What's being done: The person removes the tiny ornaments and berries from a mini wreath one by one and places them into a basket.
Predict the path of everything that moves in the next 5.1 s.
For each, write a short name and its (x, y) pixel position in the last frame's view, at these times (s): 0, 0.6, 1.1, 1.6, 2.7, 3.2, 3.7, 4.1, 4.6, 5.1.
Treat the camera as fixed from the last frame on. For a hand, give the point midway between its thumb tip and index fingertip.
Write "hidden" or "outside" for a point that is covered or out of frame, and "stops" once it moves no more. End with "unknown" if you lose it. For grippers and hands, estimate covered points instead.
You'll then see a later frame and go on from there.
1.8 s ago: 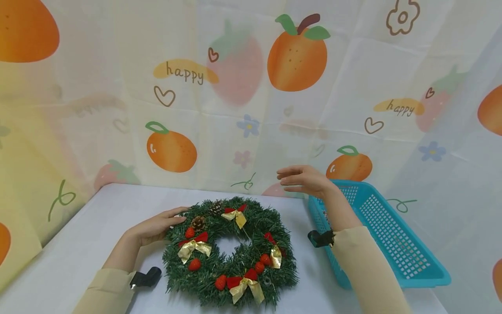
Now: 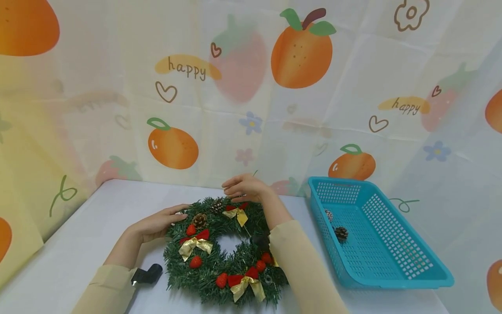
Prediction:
white-tipped pine cone: (217, 206) (217, 206) (218, 207) (220, 206) hidden (253, 186) (266, 186) (278, 185) (290, 186) (305, 185)
right hand: (219, 188) (213, 197) (214, 201) (217, 198) unknown

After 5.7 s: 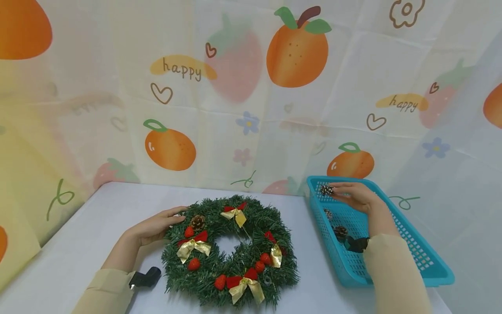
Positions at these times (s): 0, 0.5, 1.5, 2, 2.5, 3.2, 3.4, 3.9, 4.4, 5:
white-tipped pine cone: (326, 190) (341, 199) (346, 212) (335, 223) stops
right hand: (326, 185) (340, 193) (347, 203) (346, 203) (345, 200) (344, 184) (341, 180) (324, 176) (298, 178) (271, 182)

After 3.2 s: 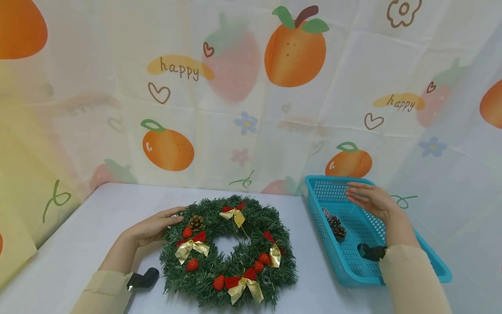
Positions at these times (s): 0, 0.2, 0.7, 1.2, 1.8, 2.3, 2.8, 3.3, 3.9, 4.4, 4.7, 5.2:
right hand: (343, 184) (339, 180) (323, 175) (297, 177) (270, 182) (243, 186) (222, 190) (206, 193) (195, 203) (194, 214) (192, 217) (193, 218)

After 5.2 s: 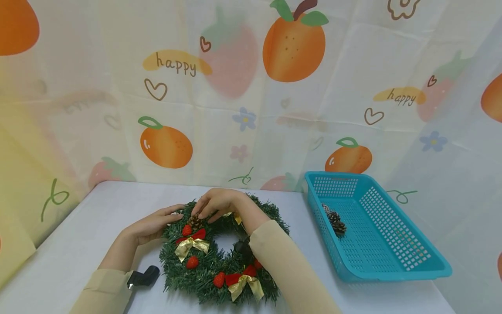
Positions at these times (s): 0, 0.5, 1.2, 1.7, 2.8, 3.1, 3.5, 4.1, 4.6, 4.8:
golden-brown pine cone: (196, 222) (197, 221) (196, 221) (197, 220) (199, 216) (203, 210) (212, 204) (225, 194) (240, 189) (246, 188)
right hand: (192, 216) (194, 214) (194, 212) (193, 215) (196, 209) (199, 205) (208, 199) (222, 189) (237, 184) (242, 184)

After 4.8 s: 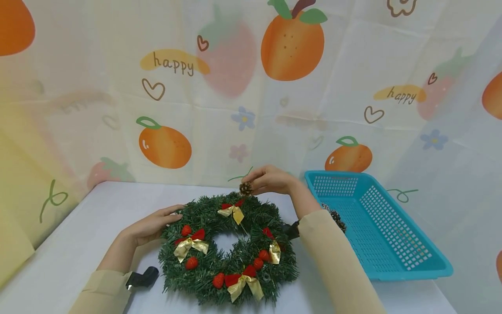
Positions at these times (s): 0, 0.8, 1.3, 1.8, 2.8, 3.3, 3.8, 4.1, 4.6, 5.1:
golden-brown pine cone: (246, 188) (274, 183) (293, 182) (314, 181) (339, 195) (342, 195) (344, 207) stops
right hand: (241, 184) (271, 178) (288, 178) (309, 177) (336, 191) (340, 191) (341, 190) (343, 188) (341, 179) (342, 173)

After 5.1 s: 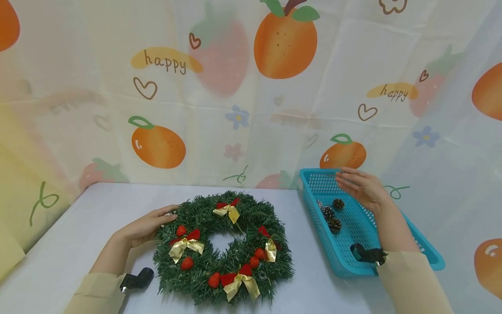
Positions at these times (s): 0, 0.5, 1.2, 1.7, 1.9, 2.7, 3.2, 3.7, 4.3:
right hand: (336, 171) (330, 168) (309, 183) (296, 198) (290, 206) (267, 229) (257, 241) (254, 250) (253, 252)

